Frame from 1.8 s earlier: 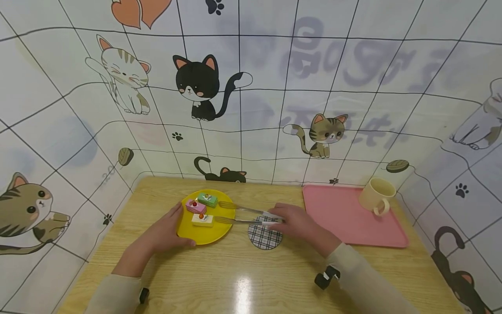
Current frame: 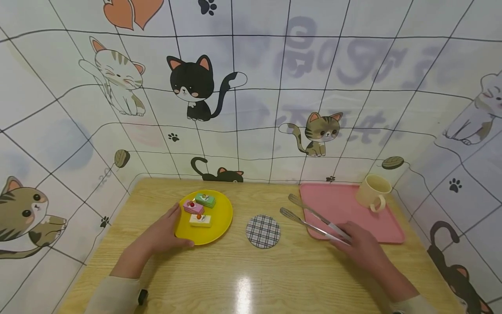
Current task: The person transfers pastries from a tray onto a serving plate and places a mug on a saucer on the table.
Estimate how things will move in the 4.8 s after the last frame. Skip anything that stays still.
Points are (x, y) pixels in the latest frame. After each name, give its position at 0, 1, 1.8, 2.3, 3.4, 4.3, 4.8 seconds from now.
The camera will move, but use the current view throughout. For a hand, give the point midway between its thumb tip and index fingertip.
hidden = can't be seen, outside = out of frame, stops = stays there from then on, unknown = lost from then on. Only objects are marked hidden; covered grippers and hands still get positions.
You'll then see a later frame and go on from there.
metal tongs: (324, 226) (353, 237) (369, 245) (374, 247) stops
right hand: (334, 236) (365, 248) (379, 252) (385, 257) (387, 257) (385, 225) (387, 204)

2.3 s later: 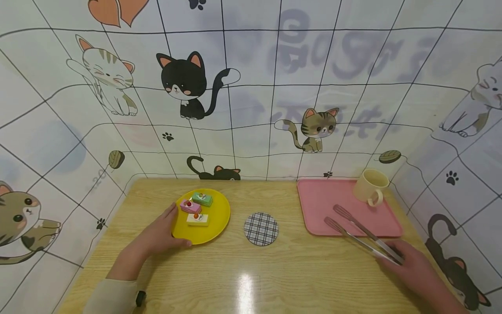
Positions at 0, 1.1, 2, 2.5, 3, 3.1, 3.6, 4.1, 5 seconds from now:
right hand: (383, 252) (385, 252) (383, 220) (384, 199) (383, 194) stops

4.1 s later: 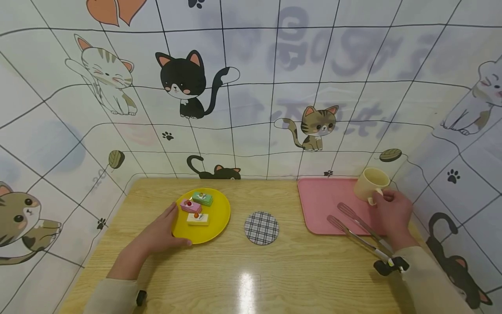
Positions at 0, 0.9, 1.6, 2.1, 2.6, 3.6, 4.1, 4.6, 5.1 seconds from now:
pale yellow mug: (372, 185) (366, 185) (357, 184) (347, 187) (337, 190) (320, 195) (301, 203) (279, 210) (267, 216)
left hand: (188, 224) (188, 222) (215, 220) (241, 228) (254, 228) stops
right hand: (383, 194) (380, 194) (375, 193) (365, 196) (355, 199) (339, 205) (318, 213) (299, 220) (286, 226)

